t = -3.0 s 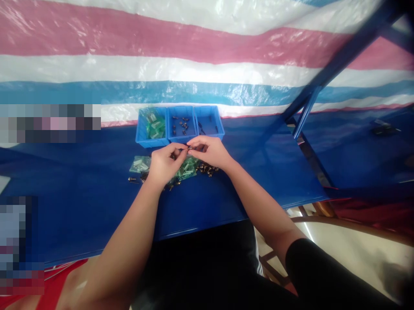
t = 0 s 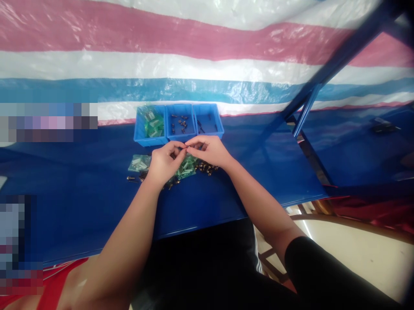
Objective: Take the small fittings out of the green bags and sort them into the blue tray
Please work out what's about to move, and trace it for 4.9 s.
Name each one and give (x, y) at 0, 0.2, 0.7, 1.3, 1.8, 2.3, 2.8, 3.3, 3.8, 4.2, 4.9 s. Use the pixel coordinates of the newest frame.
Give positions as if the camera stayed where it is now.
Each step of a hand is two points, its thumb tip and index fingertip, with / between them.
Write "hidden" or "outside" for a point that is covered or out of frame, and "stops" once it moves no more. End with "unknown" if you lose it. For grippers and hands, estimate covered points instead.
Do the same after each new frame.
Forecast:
small green plastic bag of fittings: hidden hidden hidden hidden hidden hidden hidden (191, 157) (191, 157) (192, 155) (190, 145)
right hand: (188, 150)/(185, 147) (189, 149)/(186, 147) (187, 152)/(185, 148) (188, 149)/(186, 148) (192, 147)/(186, 147) (190, 150)/(187, 148) (188, 150)/(185, 143) (192, 147)/(192, 149) (195, 143)/(192, 142) (200, 152)/(198, 149) (196, 141)/(195, 145)

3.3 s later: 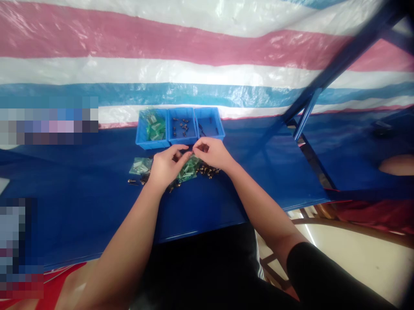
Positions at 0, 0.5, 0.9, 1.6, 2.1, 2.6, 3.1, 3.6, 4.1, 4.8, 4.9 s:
small green plastic bag of fittings: (193, 161) (193, 161) (194, 158) (191, 148) (191, 148) (191, 146) stops
right hand: (194, 150)/(194, 152) (197, 146)/(193, 145) (201, 155)/(200, 152) (198, 144)/(196, 148) (195, 140)/(193, 141) (198, 138)/(195, 134) (196, 137)/(196, 135) (195, 134)/(197, 136) (195, 136)/(197, 136) (195, 135)/(198, 140) (196, 134)/(199, 140)

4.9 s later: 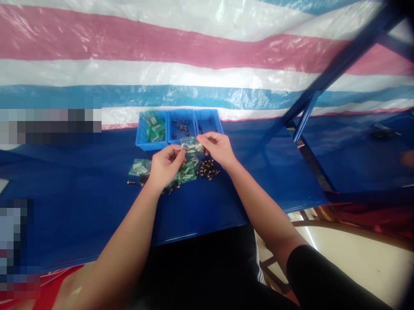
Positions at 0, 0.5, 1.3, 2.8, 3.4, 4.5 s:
left hand: (186, 152)/(185, 152) (185, 151)/(184, 159) (185, 150)/(185, 151) (175, 145)/(174, 141) (177, 146)/(176, 141) (179, 147)/(178, 143)
right hand: (196, 136)/(198, 142) (196, 135)/(200, 142) (197, 134)/(200, 142) (191, 155)/(198, 147) (191, 155)/(195, 149) (190, 156)/(192, 150)

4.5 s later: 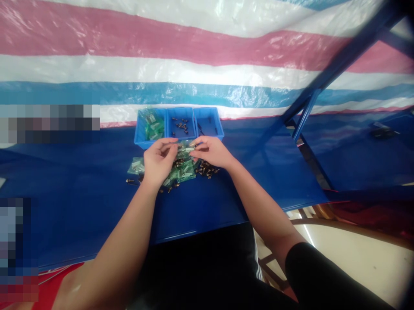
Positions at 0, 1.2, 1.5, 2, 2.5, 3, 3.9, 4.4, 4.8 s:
left hand: (178, 145)/(177, 141) (184, 150)/(176, 136) stops
right hand: (189, 155)/(191, 148) (190, 144)/(192, 143) (191, 138)/(194, 141) (194, 134)/(197, 138) stops

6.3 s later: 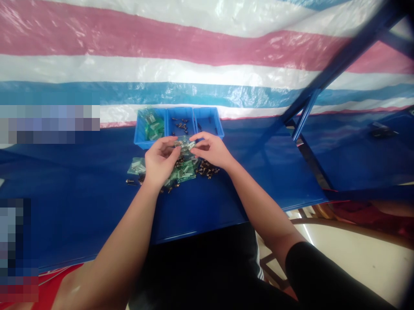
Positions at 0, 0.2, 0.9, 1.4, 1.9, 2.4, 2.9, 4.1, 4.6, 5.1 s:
right hand: (191, 151)/(190, 143) (192, 151)/(190, 142) (195, 149)/(191, 142) (193, 143)/(194, 132) (191, 143)/(193, 143) (193, 141)/(195, 142) (191, 142)/(196, 141) (191, 143)/(194, 142) (192, 149)/(194, 141) (191, 150)/(193, 143)

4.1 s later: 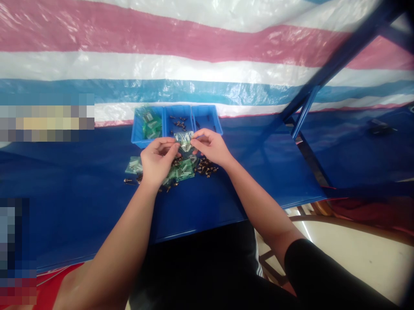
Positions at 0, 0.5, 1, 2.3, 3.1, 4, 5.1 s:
right hand: (188, 141)/(192, 140) (190, 147)/(192, 140) (189, 149)/(191, 142) (189, 143)/(190, 141) (191, 146)/(189, 139) (188, 148)/(194, 150) (188, 145)/(191, 147)

